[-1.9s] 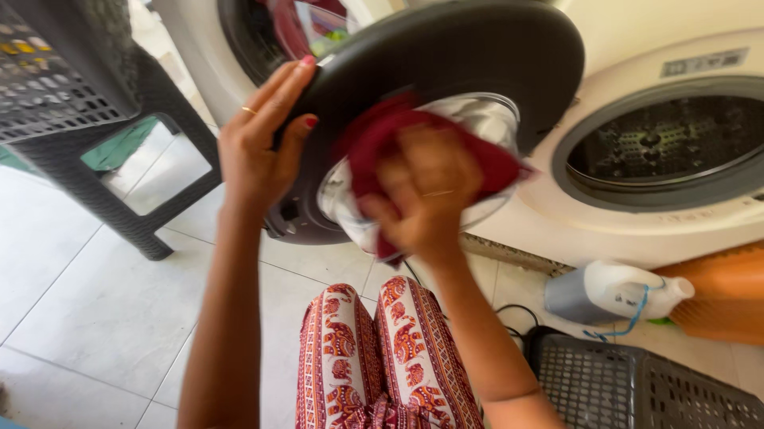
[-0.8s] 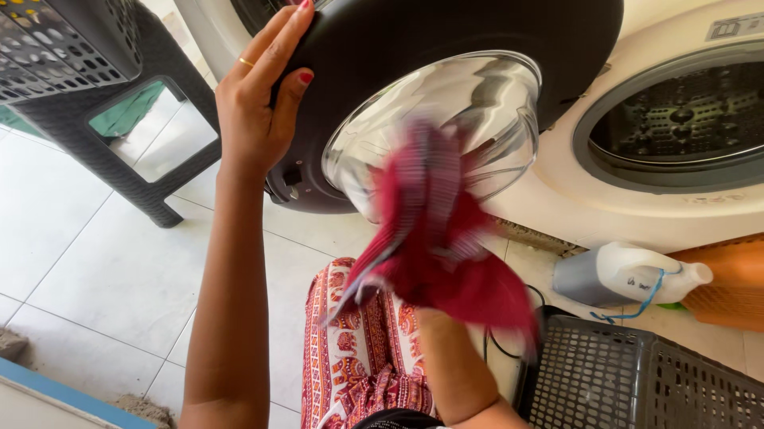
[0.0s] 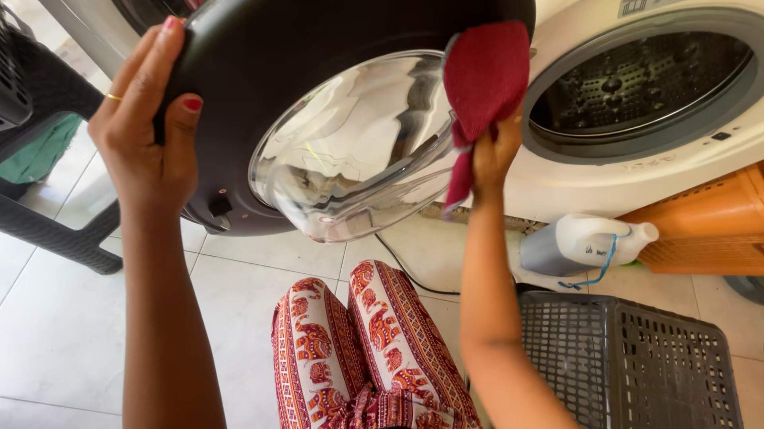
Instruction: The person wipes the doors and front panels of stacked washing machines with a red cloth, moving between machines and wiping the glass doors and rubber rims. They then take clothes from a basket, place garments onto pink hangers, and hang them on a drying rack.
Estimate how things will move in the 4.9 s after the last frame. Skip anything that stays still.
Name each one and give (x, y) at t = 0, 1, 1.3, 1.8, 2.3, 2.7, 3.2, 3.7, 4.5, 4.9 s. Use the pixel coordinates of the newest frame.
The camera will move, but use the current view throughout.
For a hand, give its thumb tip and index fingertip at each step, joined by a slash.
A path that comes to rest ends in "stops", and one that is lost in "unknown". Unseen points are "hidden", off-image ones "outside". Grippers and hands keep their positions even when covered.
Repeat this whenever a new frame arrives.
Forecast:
red cloth: (483, 89) (293, 217) (377, 26) (600, 33) outside (699, 162) (693, 173) (574, 182) (518, 167) (675, 65)
black-rimmed washing machine door: (352, 119) (374, 99) (331, 110) (315, 111) stops
left hand: (198, 86)/(170, 30) (204, 80)/(190, 15) (180, 80)/(168, 20) (582, 49)/outside (561, 15)/outside (546, 11)/outside (544, 15)/outside (542, 13)/outside (558, 6)/outside (562, 5)/outside
right hand: (484, 105)/(492, 82) (290, 242)/(287, 215) (416, 86)/(410, 62) (622, 63)/(628, 58) (728, 93)/outside (696, 146)/(759, 146) (697, 183)/(723, 166) (584, 161)/(605, 169) (526, 129)/(525, 127) (684, 38)/(702, 29)

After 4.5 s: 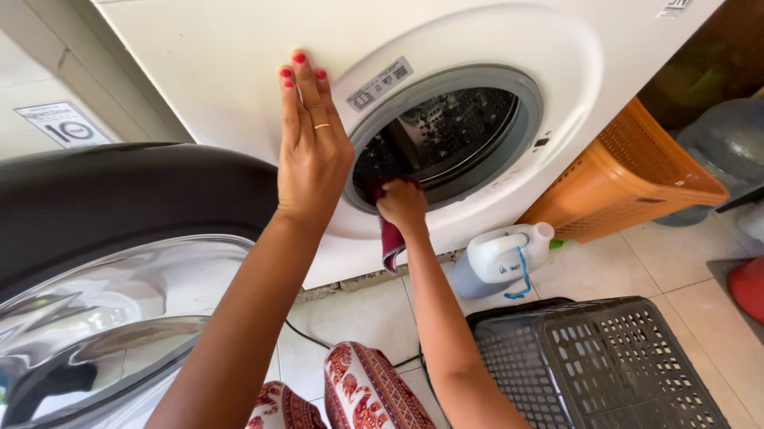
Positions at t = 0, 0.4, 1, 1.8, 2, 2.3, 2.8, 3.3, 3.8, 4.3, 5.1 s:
red cloth: (389, 229) (445, 119) (459, 167) (510, 136) (427, 206) (381, 167) (369, 208) (354, 222) (370, 199) outside outside
black-rimmed washing machine door: (119, 298) (119, 298) (119, 298) (119, 298) (119, 298) (119, 298) (119, 298) (187, 271) (254, 327) (358, 338) (418, 228)
left hand: (308, 111)/(308, 75) (311, 110)/(314, 70) (321, 106)/(322, 62) (322, 103)/(330, 55) (327, 104)/(330, 55) (332, 103)/(325, 56) (313, 118)/(329, 54) outside (105, 411)/(15, 406) (415, 421)/(320, 347) (558, 110)/(519, 141)
right hand: (377, 193)/(379, 188) (437, 97)/(450, 81) (470, 177)/(471, 175) (485, 152)/(482, 145) (424, 202)/(410, 182) (386, 142)/(389, 114) (374, 199)/(368, 169) (375, 227)/(372, 203) (396, 219)/(418, 164) (655, 416)/(548, 274) outside

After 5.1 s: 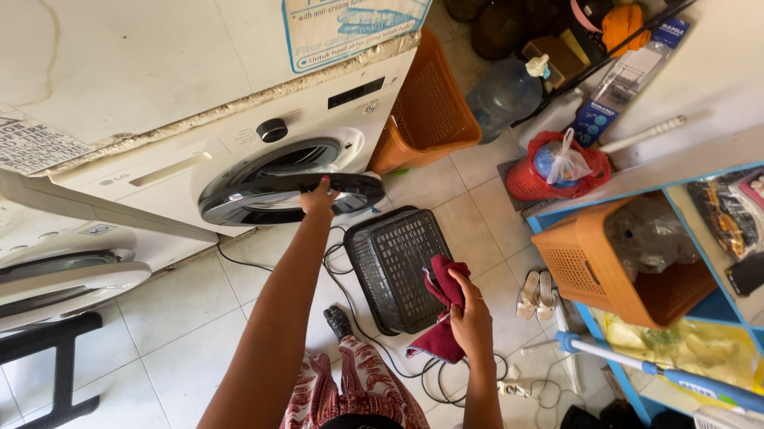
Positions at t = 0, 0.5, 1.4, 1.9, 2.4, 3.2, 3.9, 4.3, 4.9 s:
red cloth: (444, 304) (432, 268) (92, 118) outside (12, 183) outside outside outside hidden
black-rimmed washing machine door: (292, 197) (286, 176) (306, 154) (306, 154) (306, 154) (306, 154) hidden hidden hidden
left hand: (327, 166)/(317, 175) (300, 141)/(301, 135) (57, 359)/(44, 334) outside outside outside outside outside unknown
right hand: (456, 304)/(454, 270) (441, 263)/(436, 230) (50, 147)/outside outside outside outside outside outside unknown

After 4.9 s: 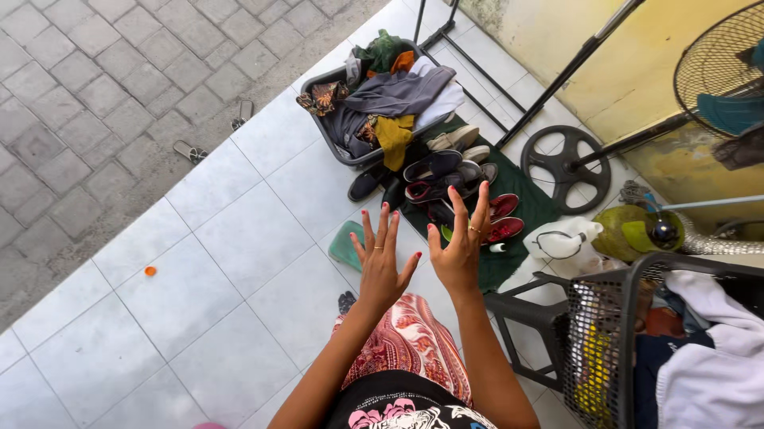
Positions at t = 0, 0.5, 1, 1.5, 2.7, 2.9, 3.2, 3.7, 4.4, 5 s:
gray button-up shirt: (392, 98) (392, 98) (392, 98) (392, 98) (414, 108) (409, 116) (436, 97) (460, 11) outside outside
left hand: (422, 256)/(398, 213) (282, 158)/(252, 120) (317, 62)/(313, 21) (340, 14)/outside (375, 134)/(380, 131) (379, 141)/(378, 134) (406, 118)/(401, 111) outside outside outside
right hand: (434, 227)/(457, 191) (377, 143)/(387, 110) (338, 78)/(352, 51) (373, 71)/(394, 59) (411, 115)/(423, 109) (399, 141)/(408, 137) (405, 129)/(421, 127) (454, 17)/(456, 30) outside outside

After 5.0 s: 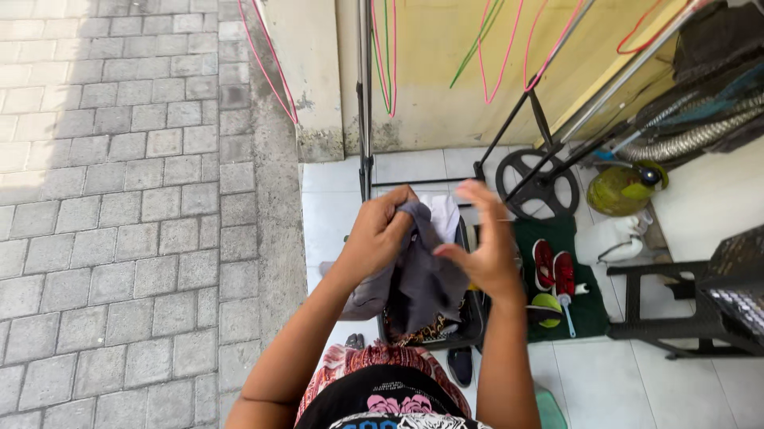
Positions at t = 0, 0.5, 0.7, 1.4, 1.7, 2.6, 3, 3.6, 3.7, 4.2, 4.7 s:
gray button-up shirt: (412, 268) (290, 269) (277, 267) (334, 208) (387, 213) (601, 291) (636, 296) (646, 316) (648, 330) (663, 351) (708, 428)
pink wire hanger: (269, 60) (269, 60) (269, 60) (310, 34) (472, 207) (693, 258) outside outside outside outside outside
left hand: (402, 208)/(405, 214) (292, 194)/(290, 200) (258, 201)/(252, 204) (320, 185)/(326, 167) (394, 190)/(400, 177) (611, 246)/(637, 229) (656, 259)/(655, 242) (723, 265)/(743, 262) (750, 279)/(759, 270) (681, 344)/(702, 310) (613, 321)/(627, 309)
right hand: (440, 242)/(463, 215) (337, 258)/(325, 221) (330, 153)/(310, 138) (346, 39)/(345, 14) (492, 235)/(493, 219) (653, 293)/(678, 304) (711, 316)/(752, 323) outside outside (735, 356)/(748, 355) outside

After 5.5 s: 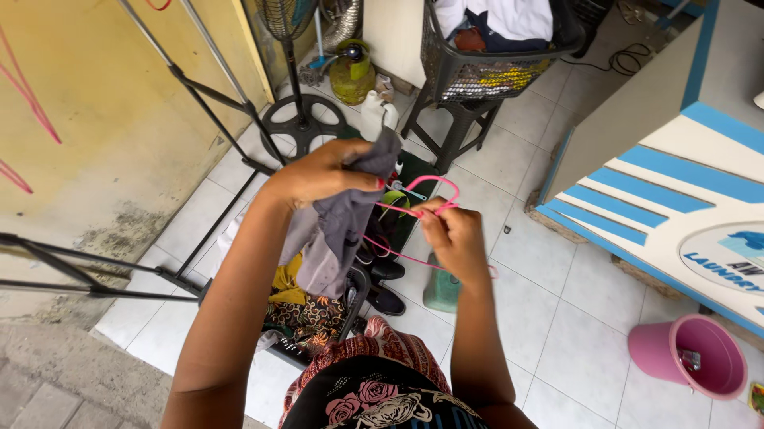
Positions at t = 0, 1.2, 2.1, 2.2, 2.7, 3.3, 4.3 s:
gray button-up shirt: (334, 220) (267, 243) (256, 207) (254, 208) (251, 273) (236, 256) outside
pink wire hanger: (412, 226) (268, 212) (211, 168) (202, 171) (258, 200) (205, 200) outside
left hand: (379, 187)/(388, 165) (218, 204)/(224, 174) (197, 184)/(180, 167) (184, 187)/(171, 172) (235, 207)/(211, 198) (174, 204)/(152, 187) (219, 157)/(199, 128)
right hand: (431, 208)/(426, 212) (373, 186)/(373, 177) (267, 251)/(250, 198) (319, 208)/(307, 167) (328, 173)/(322, 149) (335, 206)/(345, 192) outside

